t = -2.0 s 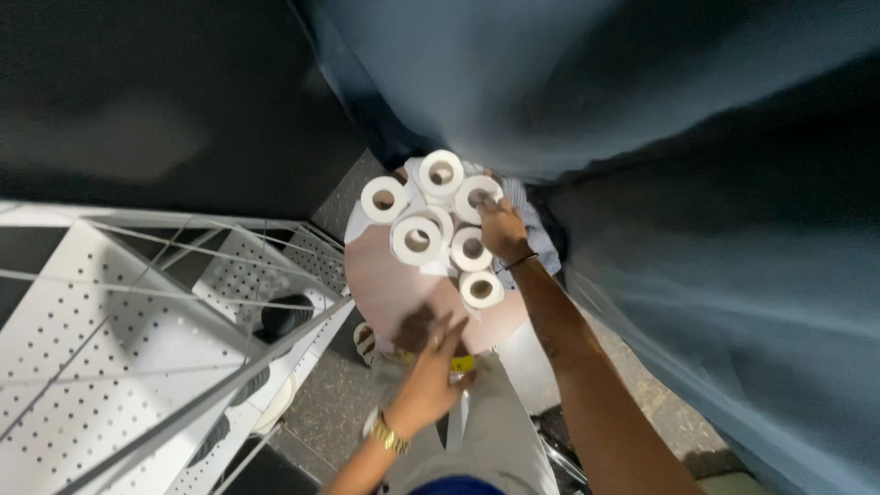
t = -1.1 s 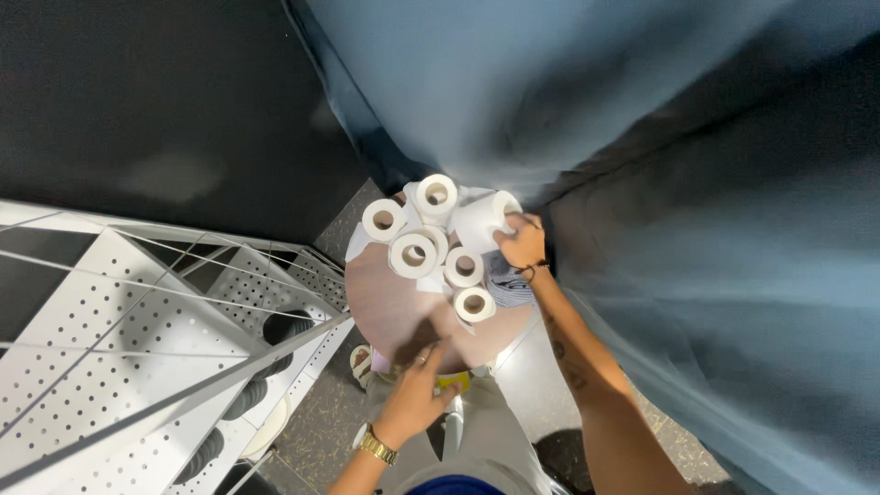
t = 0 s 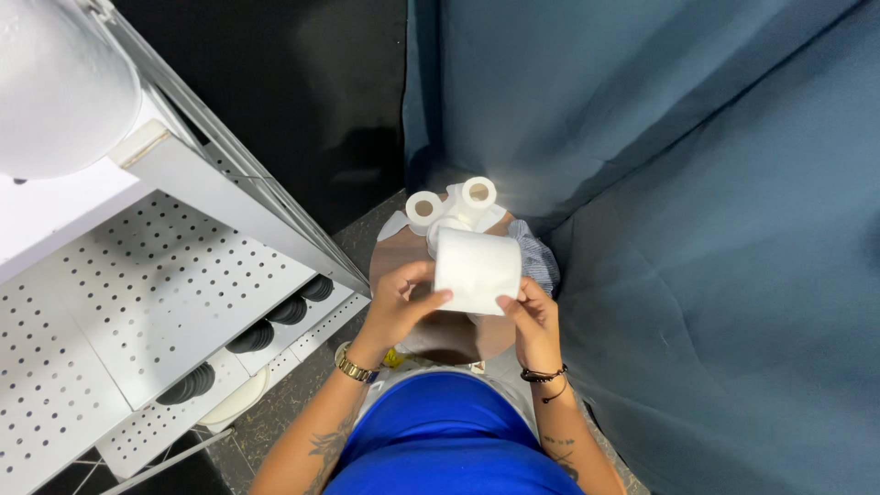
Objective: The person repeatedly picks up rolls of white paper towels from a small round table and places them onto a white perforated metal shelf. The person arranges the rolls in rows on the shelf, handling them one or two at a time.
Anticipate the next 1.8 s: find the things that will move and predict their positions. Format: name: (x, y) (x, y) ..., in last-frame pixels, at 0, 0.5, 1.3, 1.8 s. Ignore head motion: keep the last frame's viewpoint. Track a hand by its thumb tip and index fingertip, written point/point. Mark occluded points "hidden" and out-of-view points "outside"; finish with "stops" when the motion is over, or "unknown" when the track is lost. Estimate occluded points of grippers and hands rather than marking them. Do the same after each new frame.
white paper roll: (477, 271) (492, 288) (490, 323) (482, 325)
left hand: (458, 305)/(451, 278) (477, 312)/(473, 307) (472, 301)/(473, 301) (452, 291)/(452, 280)
right hand: (500, 302)/(500, 287) (518, 307)/(513, 307) (522, 336)/(519, 330) (512, 338)/(510, 330)

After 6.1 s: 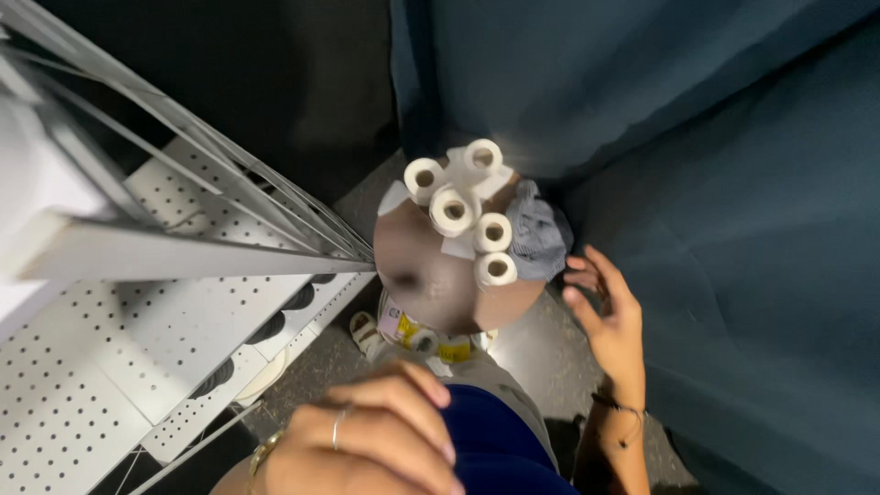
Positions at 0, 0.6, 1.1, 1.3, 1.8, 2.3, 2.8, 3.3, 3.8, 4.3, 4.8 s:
white paper roll: (452, 212) (452, 212) (434, 242) (429, 268) (449, 285) (462, 316) (474, 318) (490, 325) (496, 321) (459, 345) (409, 473)
right hand: (569, 299)/(587, 256) (481, 241)/(485, 243) (448, 241)/(462, 244) (453, 278)/(445, 282) (465, 301)/(474, 276) (493, 325)/(485, 304) (513, 323)/(500, 299) (525, 325)/(509, 300) (512, 329)/(511, 315) (473, 333)/(468, 340) outside/(423, 428)

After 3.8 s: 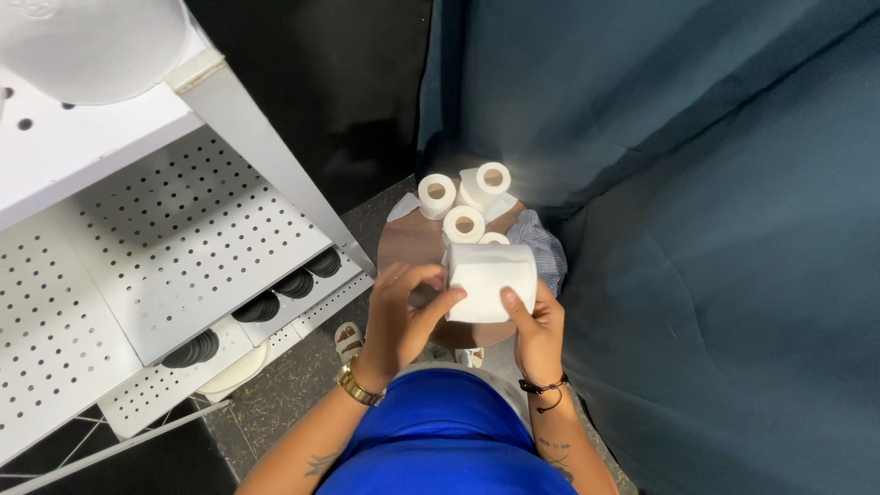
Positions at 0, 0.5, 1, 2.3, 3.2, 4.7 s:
white paper roll: (492, 282) (455, 303) (406, 368) outside outside hidden
left hand: (469, 306)/(447, 289) (473, 336)/(456, 267) (404, 413)/(437, 319) outside outside (413, 357)/(411, 330)
right hand: (505, 295)/(505, 284) (469, 298)/(462, 309) (444, 384)/(424, 332) outside outside (441, 226)/(443, 216)

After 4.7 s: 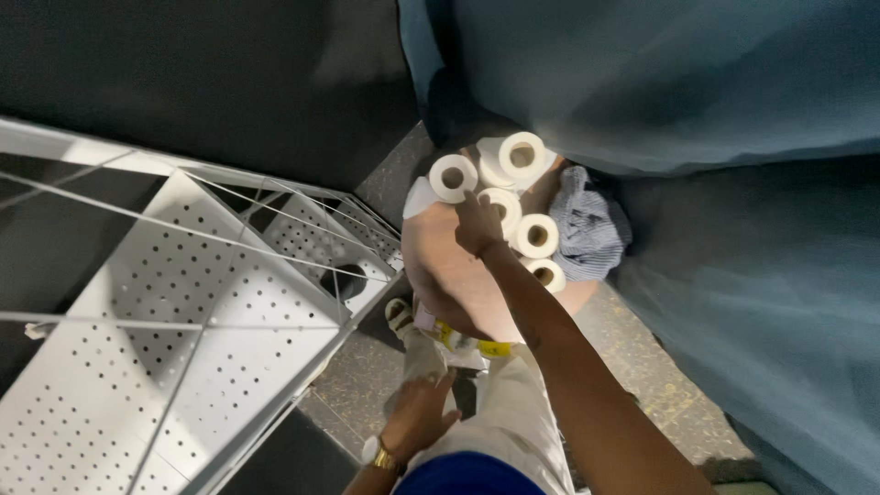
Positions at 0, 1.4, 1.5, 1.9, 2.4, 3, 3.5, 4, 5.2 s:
white paper roll: (452, 179) (495, 321) (501, 325) (521, 341) (514, 352) (524, 382) (503, 386) (473, 396) (499, 387)
left hand: (463, 420)/(455, 383) (490, 425)/(460, 406) (494, 429)/(467, 404) (505, 457)/(482, 435) (493, 440)/(472, 438) (519, 444)/(500, 439) (483, 443)/(466, 446) (437, 445)/(453, 437) outside/(461, 401)
right hand: (464, 237)/(463, 220) (518, 349)/(548, 297) (526, 349)/(548, 303) (537, 367)/(559, 320) (531, 392)/(550, 340) (556, 428)/(565, 418) (541, 414)/(548, 408) outside/(479, 471) (505, 463)/(502, 442)

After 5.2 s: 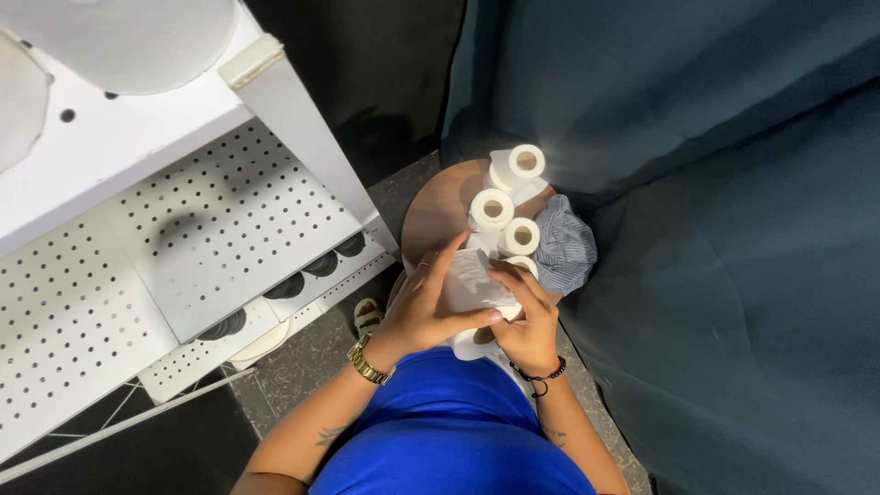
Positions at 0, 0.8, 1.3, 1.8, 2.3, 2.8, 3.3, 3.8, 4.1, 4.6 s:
white paper roll: (478, 296) (509, 311) (458, 292) hidden hidden hidden hidden hidden hidden hidden
left hand: (497, 330)/(467, 237) (497, 358)/(508, 261) (438, 383)/(421, 220) unknown
right hand: (485, 305)/(490, 278) (520, 375)/(550, 257) (472, 340)/(545, 197) unknown

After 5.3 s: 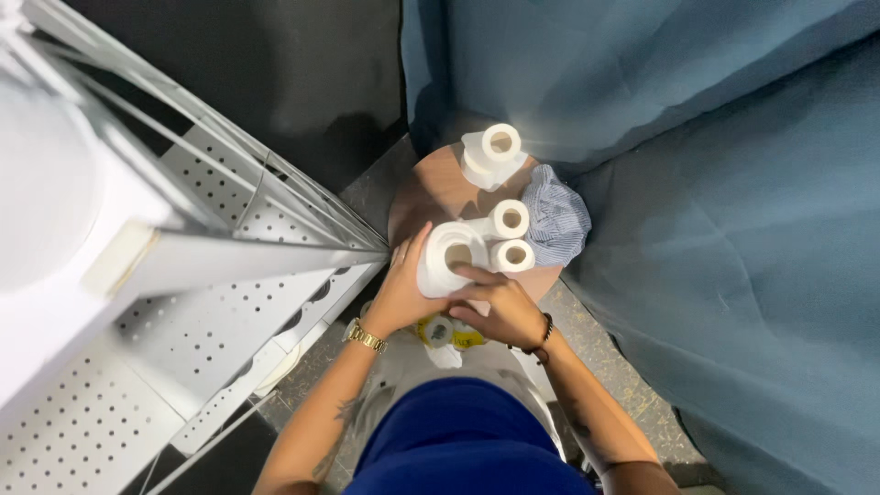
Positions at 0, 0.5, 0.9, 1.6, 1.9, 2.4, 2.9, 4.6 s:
white paper roll: (452, 258) (468, 264) (491, 248) (415, 171) hidden hidden outside hidden
left hand: (460, 309)/(430, 227) (479, 334)/(441, 234) (472, 308)/(438, 231) outside unknown
right hand: (453, 317)/(447, 305) (492, 327)/(534, 241) (522, 311)/(553, 235) (527, 456)/(507, 294) unknown

